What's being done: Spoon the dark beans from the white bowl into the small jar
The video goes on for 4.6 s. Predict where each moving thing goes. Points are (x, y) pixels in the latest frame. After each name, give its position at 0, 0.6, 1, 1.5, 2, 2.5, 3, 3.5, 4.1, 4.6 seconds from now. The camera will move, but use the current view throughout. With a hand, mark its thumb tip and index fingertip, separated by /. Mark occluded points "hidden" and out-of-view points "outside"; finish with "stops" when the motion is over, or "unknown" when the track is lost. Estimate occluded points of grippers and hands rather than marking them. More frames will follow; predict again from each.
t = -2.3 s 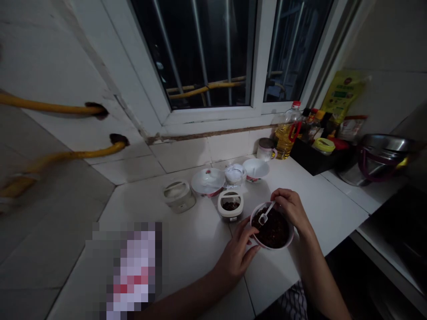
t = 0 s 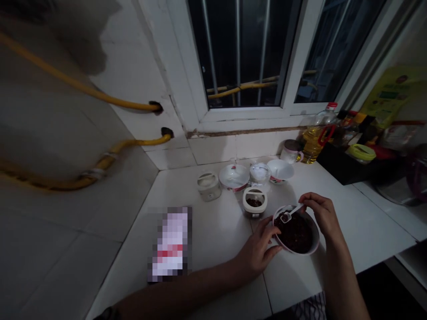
small white plastic spoon: (292, 212) (271, 193) (290, 206) (289, 220) (287, 221) (289, 218) (293, 210) (292, 207) (277, 194) (295, 214)
right hand: (304, 201)/(300, 203) (287, 191)/(282, 192) (307, 197)/(300, 199) (297, 208)/(292, 213) (295, 211)/(290, 216) (299, 205)/(295, 210) (307, 201)/(304, 202) (308, 197)/(305, 199) (294, 195)/(288, 194) (305, 215)/(293, 214)

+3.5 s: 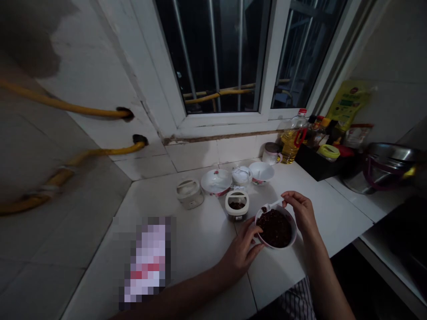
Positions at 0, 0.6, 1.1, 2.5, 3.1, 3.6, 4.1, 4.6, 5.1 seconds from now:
small white plastic spoon: (272, 205) (256, 195) (274, 212) (273, 212) (248, 197) (275, 205) (272, 211) (270, 203) (249, 199)
right hand: (284, 195)/(283, 196) (271, 194)/(265, 194) (283, 211)/(273, 212) (285, 204)/(281, 206) (262, 194)/(257, 197) (284, 197)/(278, 200) (283, 199)/(280, 203) (282, 194)/(279, 196) (263, 196)/(255, 198)

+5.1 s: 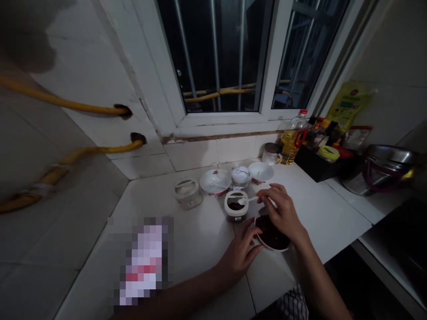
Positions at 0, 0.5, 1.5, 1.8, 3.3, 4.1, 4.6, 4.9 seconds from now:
small white plastic spoon: (249, 200) (267, 217) (273, 213) (273, 211) (269, 214) (250, 198) (274, 209) (268, 216)
right hand: (263, 197)/(256, 200) (276, 207)/(270, 211) (283, 202)/(281, 205) (285, 201)/(282, 203) (280, 202)/(278, 205) (263, 193)/(259, 195) (283, 202)/(277, 205) (275, 206)/(272, 211)

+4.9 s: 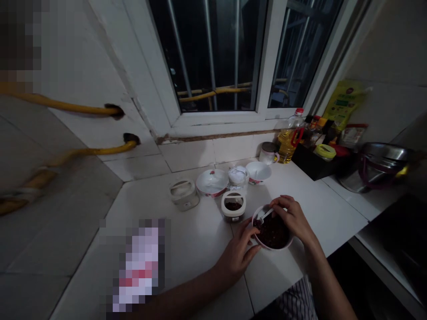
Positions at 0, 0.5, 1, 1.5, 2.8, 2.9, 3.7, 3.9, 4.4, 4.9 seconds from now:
small white plastic spoon: (266, 215) (269, 214) (250, 196) (267, 206) (273, 214) (273, 213) (246, 197) (243, 201) (265, 218) (273, 214)
right hand: (273, 205)/(269, 211) (282, 203)/(279, 205) (266, 189)/(262, 191) (279, 197)/(273, 200) (283, 202)/(279, 205) (283, 202)/(279, 205) (264, 190)/(257, 191) (259, 201)/(248, 202) (272, 208)/(266, 212) (285, 202)/(282, 205)

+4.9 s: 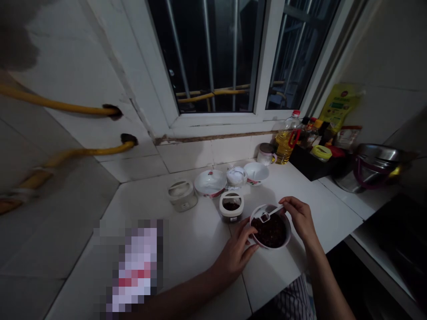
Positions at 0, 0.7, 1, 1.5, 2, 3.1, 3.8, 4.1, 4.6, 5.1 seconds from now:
small white plastic spoon: (271, 213) (241, 198) (254, 200) (262, 218) (268, 213) (267, 203) (265, 206) (262, 218) (267, 215) (268, 215)
right hand: (282, 202)/(279, 205) (254, 195)/(245, 196) (269, 196)/(263, 196) (270, 208)/(265, 211) (279, 202)/(276, 206) (280, 195)/(276, 196) (276, 197)/(271, 200) (269, 206)/(264, 211) (278, 203)/(274, 206) (279, 203)/(275, 206)

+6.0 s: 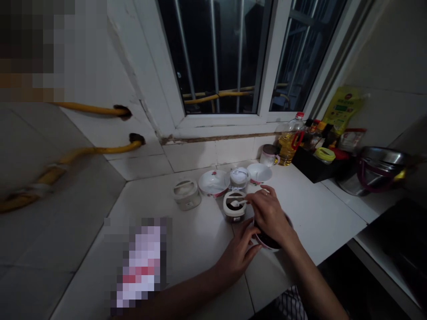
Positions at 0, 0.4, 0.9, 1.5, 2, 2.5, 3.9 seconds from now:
small white plastic spoon: (241, 203) (269, 212) (270, 214) (268, 216) (271, 209) (244, 202) (267, 214)
right hand: (254, 200)/(244, 203) (278, 205)/(272, 208) (281, 203)/(277, 206) (279, 204)/(276, 209) (281, 199)/(279, 202) (260, 201)/(249, 202) (275, 203)/(273, 208)

